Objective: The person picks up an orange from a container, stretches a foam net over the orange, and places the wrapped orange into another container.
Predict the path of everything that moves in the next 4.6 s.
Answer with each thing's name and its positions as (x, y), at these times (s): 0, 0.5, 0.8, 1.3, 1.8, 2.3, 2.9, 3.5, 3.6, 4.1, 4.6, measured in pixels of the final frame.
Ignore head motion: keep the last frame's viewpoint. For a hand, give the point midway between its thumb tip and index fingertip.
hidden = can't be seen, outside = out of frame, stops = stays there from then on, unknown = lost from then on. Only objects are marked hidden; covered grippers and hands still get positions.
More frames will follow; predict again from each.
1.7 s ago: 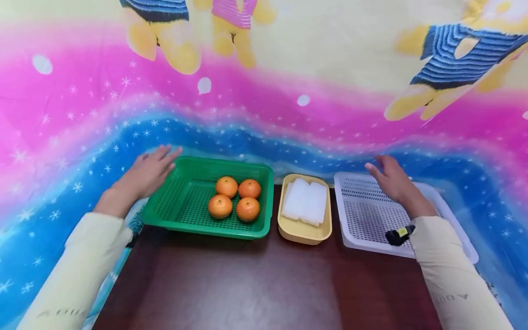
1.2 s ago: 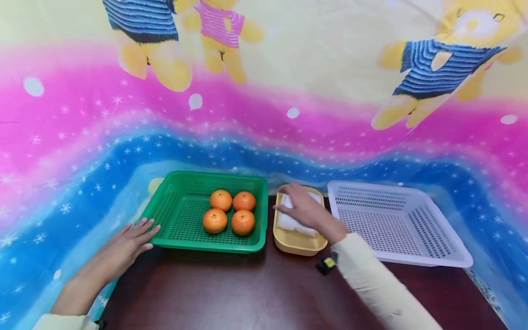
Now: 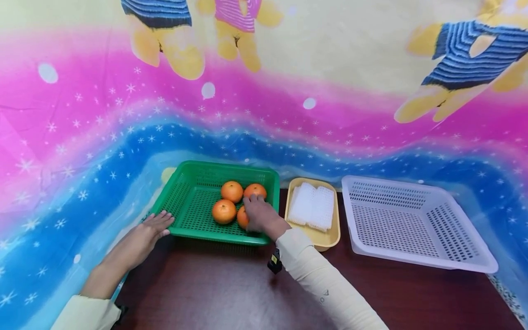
orange: (243, 217) (245, 206) (259, 196) (297, 203) (326, 235) (328, 268) (325, 282) (320, 283) stops
left hand: (173, 226) (173, 226) (173, 225) (174, 226) (173, 229) (181, 228) (223, 224) (297, 227) (302, 224) (304, 236) (302, 238)
right hand: (246, 215) (244, 206) (256, 195) (296, 201) (325, 236) (328, 270) (326, 286) (332, 239) (331, 227) (328, 205) (323, 207)

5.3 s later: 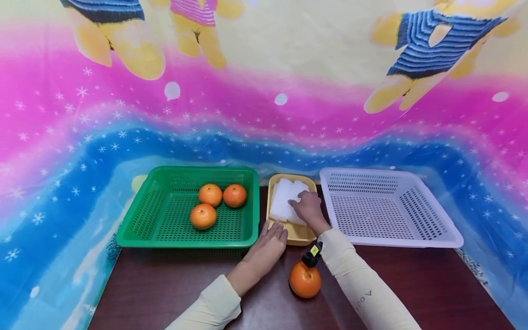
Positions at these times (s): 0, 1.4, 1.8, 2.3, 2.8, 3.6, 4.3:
white foam net sleeve: (300, 197) (303, 187) (302, 184) (316, 211) (321, 230) (309, 242) (311, 247)
left hand: (284, 236) (284, 236) (283, 236) (284, 238) (310, 235) (302, 246) (305, 251)
right hand: (298, 200) (309, 187) (305, 183) (318, 210) (322, 230) (322, 254) (320, 262)

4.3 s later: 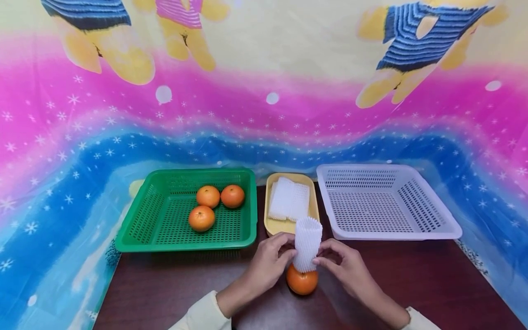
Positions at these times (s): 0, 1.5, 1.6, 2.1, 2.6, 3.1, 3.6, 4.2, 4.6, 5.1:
white foam net sleeve: (307, 245) (307, 261) (307, 261) (308, 260) (308, 262) (308, 262) (307, 265) (307, 269) stops
left hand: (302, 249) (303, 262) (303, 262) (301, 260) (304, 265) (304, 267) (302, 270) (305, 273) (303, 276) (302, 270)
right hand: (318, 259) (318, 270) (318, 270) (317, 265) (317, 268) (314, 273) (314, 276) (312, 273) (310, 277) (309, 277)

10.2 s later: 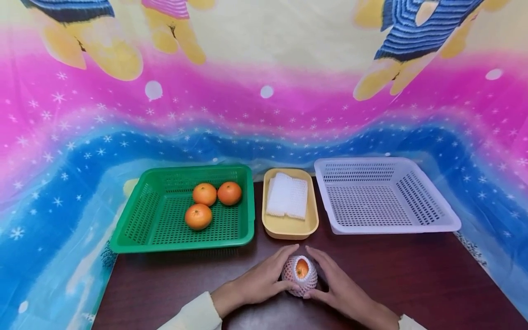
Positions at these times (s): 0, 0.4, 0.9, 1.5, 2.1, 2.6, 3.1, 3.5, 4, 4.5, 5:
orange: (299, 276) (300, 277) (299, 276) (299, 277) (301, 275) (305, 249) (305, 239) (301, 235) (300, 235) (298, 232) (297, 227)
white foam net sleeve: (299, 276) (300, 276) (299, 276) (299, 276) (301, 274) (305, 247) (305, 238) (301, 233) (300, 233) (298, 230) (297, 225)
left hand: (302, 268) (303, 272) (300, 274) (300, 276) (302, 272) (303, 242) (302, 231) (300, 229) (298, 230) (299, 230) (297, 226)
right hand: (307, 273) (306, 275) (308, 274) (307, 276) (309, 274) (315, 250) (316, 233) (311, 232) stops

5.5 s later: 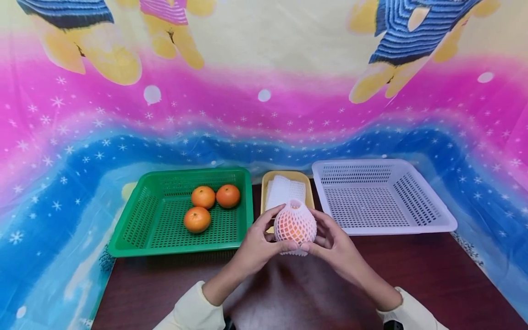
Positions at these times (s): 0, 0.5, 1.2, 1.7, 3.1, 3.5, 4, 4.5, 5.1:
orange: (295, 227) (297, 229) (301, 227) (356, 175) (346, 186) (346, 186) (346, 187) (346, 187) (341, 190)
white foam net sleeve: (295, 227) (297, 229) (301, 227) (354, 174) (343, 186) (343, 186) (343, 187) (343, 187) (338, 190)
left hand: (295, 222) (295, 219) (300, 218) (343, 222) (351, 230) (350, 228) (351, 229) (352, 230) (308, 235)
right hand: (308, 226) (307, 225) (309, 225) (360, 179) (349, 187) (349, 187) (349, 187) (350, 184) (326, 178)

